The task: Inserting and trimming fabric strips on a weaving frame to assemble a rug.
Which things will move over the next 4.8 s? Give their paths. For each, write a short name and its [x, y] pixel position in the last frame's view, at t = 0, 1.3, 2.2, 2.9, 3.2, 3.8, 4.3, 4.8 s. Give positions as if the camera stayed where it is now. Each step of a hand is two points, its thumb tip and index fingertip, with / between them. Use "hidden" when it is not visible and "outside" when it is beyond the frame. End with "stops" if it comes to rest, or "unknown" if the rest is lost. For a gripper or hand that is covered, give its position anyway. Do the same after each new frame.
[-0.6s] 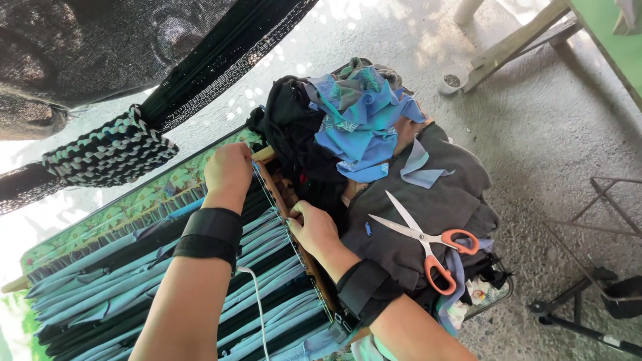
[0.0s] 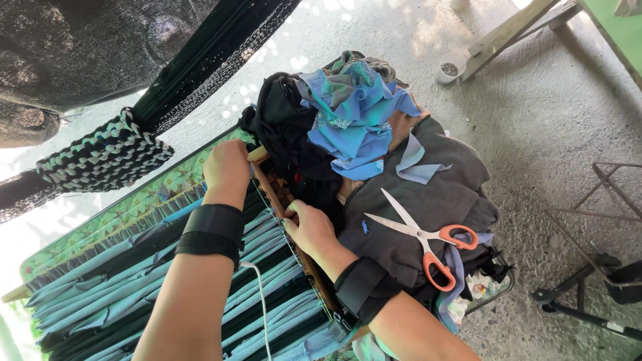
light blue fabric strip: [311, 346] [311, 346] [311, 346] [311, 346] [311, 346] [311, 346] [311, 346] [340, 333]
left hand: [239, 157]/[245, 158] [269, 166]/[264, 155] [304, 225]/[259, 187] [300, 234]/[266, 191] [299, 236]/[266, 190] [298, 238]/[264, 192] [301, 251]/[273, 211] [328, 360]/[329, 347]
right hand: [283, 222]/[289, 216] [303, 222]/[303, 212] [505, 283]/[512, 272] [487, 252]/[483, 239] [506, 270]/[503, 264] [486, 292]/[486, 284] [496, 299]/[495, 288] [388, 348]/[376, 339]

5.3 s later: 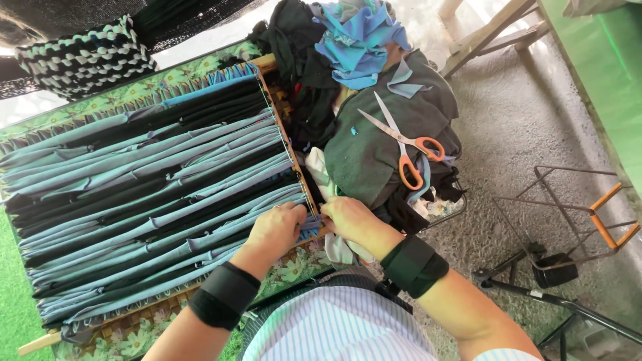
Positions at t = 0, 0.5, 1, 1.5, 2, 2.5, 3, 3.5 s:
light blue fabric strip: [309, 227] [304, 235] [298, 231] [289, 238] stops
left hand: [298, 226]/[300, 220] [312, 245]/[309, 228] [291, 246]/[287, 248] [284, 256]/[280, 259] [280, 253]/[274, 256] [275, 256]/[269, 259] [266, 258]/[260, 260] [261, 260]/[256, 262]
right hand: [326, 221]/[330, 219] [320, 234]/[317, 221] [323, 234]/[321, 231] [321, 225]/[321, 221] [318, 232]/[320, 227] [321, 234]/[322, 230] stops

